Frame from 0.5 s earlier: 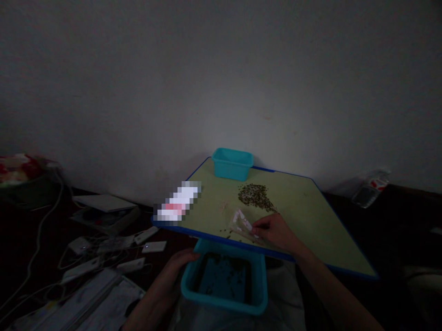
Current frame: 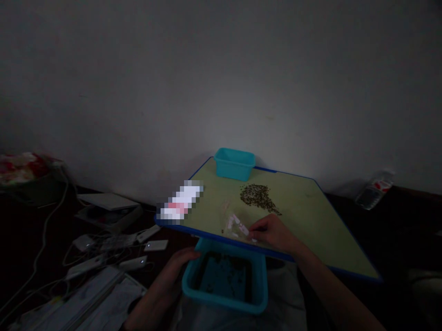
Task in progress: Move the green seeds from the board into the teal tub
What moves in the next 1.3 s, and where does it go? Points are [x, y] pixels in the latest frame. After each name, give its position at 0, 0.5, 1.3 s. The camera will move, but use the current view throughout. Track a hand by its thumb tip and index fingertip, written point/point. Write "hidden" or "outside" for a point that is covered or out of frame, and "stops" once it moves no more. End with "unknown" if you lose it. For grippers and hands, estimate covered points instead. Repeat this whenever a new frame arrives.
clear plastic triangle ruler: [237, 227] [233, 219] [271, 198]
right hand: [253, 236]/[249, 238] [247, 226]/[244, 227] [282, 206]/[279, 205]

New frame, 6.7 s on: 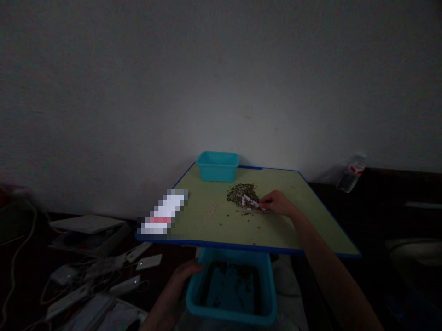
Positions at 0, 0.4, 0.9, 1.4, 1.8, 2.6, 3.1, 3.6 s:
clear plastic triangle ruler: [249, 203] [249, 205] [245, 204] [248, 201] [248, 201] [244, 201] [238, 206] [228, 210]
right hand: [262, 206]/[261, 208] [262, 207]/[261, 209] [259, 207]/[257, 208] [261, 205]/[259, 206] [261, 206]/[260, 207] [257, 205]/[255, 206] [250, 209]/[247, 209] [240, 212]/[237, 212]

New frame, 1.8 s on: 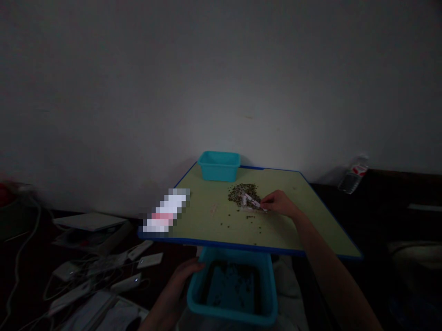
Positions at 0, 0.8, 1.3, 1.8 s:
clear plastic triangle ruler: [249, 201] [246, 201] [239, 206] [229, 210]
right hand: [263, 206]/[261, 207] [258, 205]/[256, 206] [251, 209]/[249, 209] [241, 212]/[238, 212]

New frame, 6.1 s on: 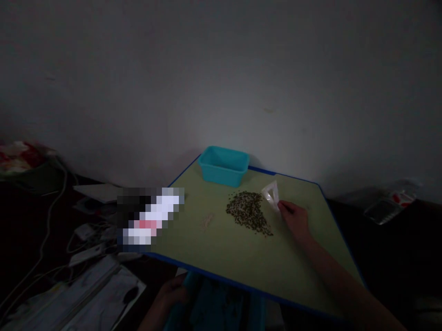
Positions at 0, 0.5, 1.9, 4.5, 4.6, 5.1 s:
clear plastic triangle ruler: [271, 195] [267, 195] [258, 214] [246, 224] stops
teal plastic tub with seeds: [218, 305] [210, 306] [224, 326] hidden outside outside
left hand: [192, 292]/[186, 295] [185, 284]/[189, 277] [195, 302]/[199, 282] unknown
right hand: [281, 204]/[279, 201] [275, 202]/[273, 200] [272, 226]/[267, 221] [261, 234]/[257, 231] stops

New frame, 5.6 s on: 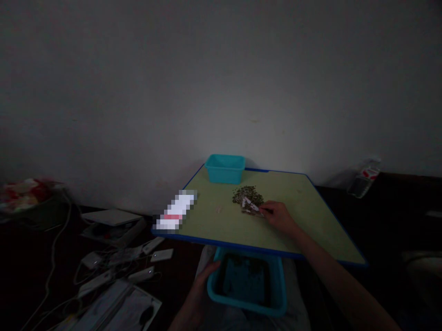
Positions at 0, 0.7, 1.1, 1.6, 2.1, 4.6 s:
clear plastic triangle ruler: [249, 206] [255, 200] [253, 201] [252, 202] [250, 204] [262, 209]
right hand: [262, 211]/[258, 211] [266, 206]/[263, 205] [265, 207]/[262, 207] [265, 207]/[262, 207] [263, 209]/[260, 209] [277, 216]/[272, 215]

